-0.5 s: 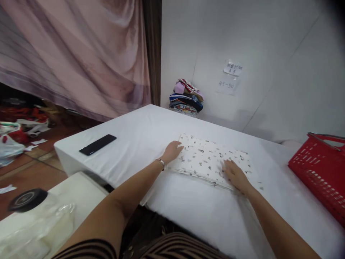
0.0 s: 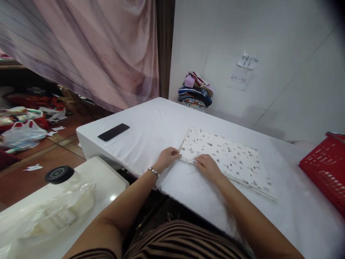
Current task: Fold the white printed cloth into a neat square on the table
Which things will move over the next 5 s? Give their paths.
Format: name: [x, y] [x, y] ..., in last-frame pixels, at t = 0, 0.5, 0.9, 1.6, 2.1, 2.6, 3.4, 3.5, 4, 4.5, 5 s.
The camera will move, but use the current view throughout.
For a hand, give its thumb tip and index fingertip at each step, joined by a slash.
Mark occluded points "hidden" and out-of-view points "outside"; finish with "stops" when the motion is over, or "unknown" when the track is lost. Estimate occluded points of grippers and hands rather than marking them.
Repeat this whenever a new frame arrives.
left hand: [180, 155]/[179, 154] [179, 156]/[182, 154] [180, 156]/[183, 155] [180, 156]/[184, 157] [181, 155]/[184, 157] [180, 156]/[182, 156] [185, 160]/[187, 158] [189, 162]/[191, 160] [194, 163]/[195, 161] [203, 164]/[202, 165] [213, 165]/[209, 168]
right hand: [197, 162]/[193, 161] [194, 161]/[191, 160] [195, 159]/[192, 161] [194, 162]/[191, 162] [195, 160]/[192, 161] [194, 163]/[191, 162] [192, 163]/[190, 161] [194, 164]/[191, 161] [225, 175]/[222, 172] [225, 174]/[222, 173] [229, 173]/[226, 173]

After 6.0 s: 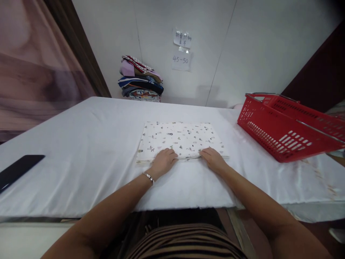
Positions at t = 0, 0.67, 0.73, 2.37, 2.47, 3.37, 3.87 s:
left hand: [177, 159]/[177, 160] [177, 161]/[176, 161] [176, 162]/[176, 161] [141, 152]/[138, 153] [142, 151]/[139, 152] [139, 142]/[140, 143] [147, 133]/[143, 121]
right hand: [204, 156]/[198, 155] [208, 158]/[202, 156] [208, 159]/[204, 156] [222, 148]/[222, 150] unknown

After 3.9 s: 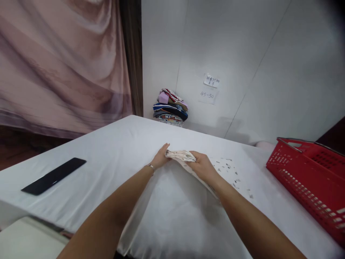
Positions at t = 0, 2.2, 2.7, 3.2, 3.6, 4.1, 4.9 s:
white printed cloth: [208, 173] [213, 183] [217, 180] [211, 176] [213, 177] [212, 186] [217, 191]
left hand: [171, 158]/[170, 145] [196, 148]/[193, 147] [186, 156]/[180, 151] [181, 152]/[176, 154] [182, 177]/[175, 169] [171, 179]/[166, 177] [168, 194]/[167, 190]
right hand: [186, 160]/[182, 158] [263, 178]/[262, 177] [263, 181]/[265, 178] [261, 192]/[261, 190] [258, 194]/[260, 190] [257, 204]/[260, 196] [173, 192]/[170, 194]

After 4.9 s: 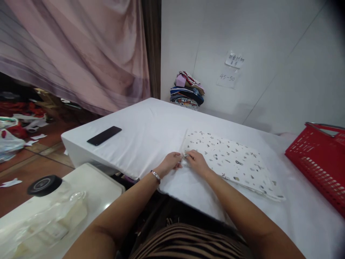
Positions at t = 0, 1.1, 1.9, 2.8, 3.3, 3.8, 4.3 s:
white printed cloth: [226, 159] [225, 158] [216, 154] [216, 154] [218, 155] [223, 162] [220, 157]
left hand: [183, 157]/[182, 155] [179, 157]/[178, 154] [179, 154]/[178, 150] [179, 153]/[178, 150] [179, 156]/[178, 151] [178, 161]/[179, 154] [181, 163]/[184, 163]
right hand: [187, 156]/[184, 157] [184, 163]/[181, 159] [273, 185]/[272, 189] [263, 185]/[272, 190] [273, 188]/[278, 190] [279, 197]/[281, 193] [252, 196]/[248, 183]

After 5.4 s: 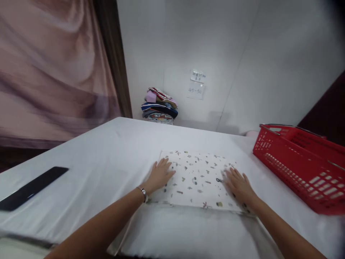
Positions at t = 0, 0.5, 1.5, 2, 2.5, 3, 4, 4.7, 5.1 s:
left hand: [173, 172]/[172, 164] [176, 157]/[172, 150] [175, 159]/[175, 154] [176, 158]/[175, 152] [177, 158]/[174, 150] [179, 158]/[176, 151] [172, 178]/[170, 169] [155, 188]/[155, 182] [155, 190]/[157, 184]
right hand: [224, 181]/[224, 172] [215, 162]/[217, 157] [230, 155]/[232, 154] [227, 155]/[227, 149] [214, 158]/[216, 153] [203, 167]/[203, 160] [193, 189]/[193, 177] [173, 162]/[171, 158] [164, 150]/[166, 152]

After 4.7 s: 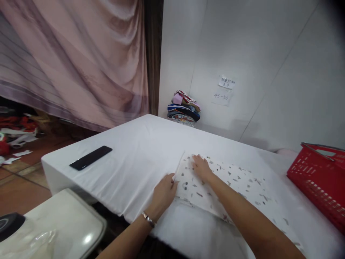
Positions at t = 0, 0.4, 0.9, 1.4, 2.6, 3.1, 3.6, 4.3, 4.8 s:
white printed cloth: [226, 189] [225, 185] [222, 184] [221, 187] [225, 187] [248, 186] [255, 194] [250, 191] [250, 191]
left hand: [176, 182]/[176, 177] [176, 184]/[177, 179] [174, 187]/[175, 189] [174, 185]/[173, 183] [192, 171]/[186, 176] [291, 198]/[279, 199] [249, 207]/[247, 203] [247, 207]/[245, 198] [247, 207]/[246, 197]
right hand: [193, 163]/[192, 158] [186, 149]/[187, 151] [186, 151]/[187, 149] [187, 163]/[189, 157] [206, 176]/[207, 169] unknown

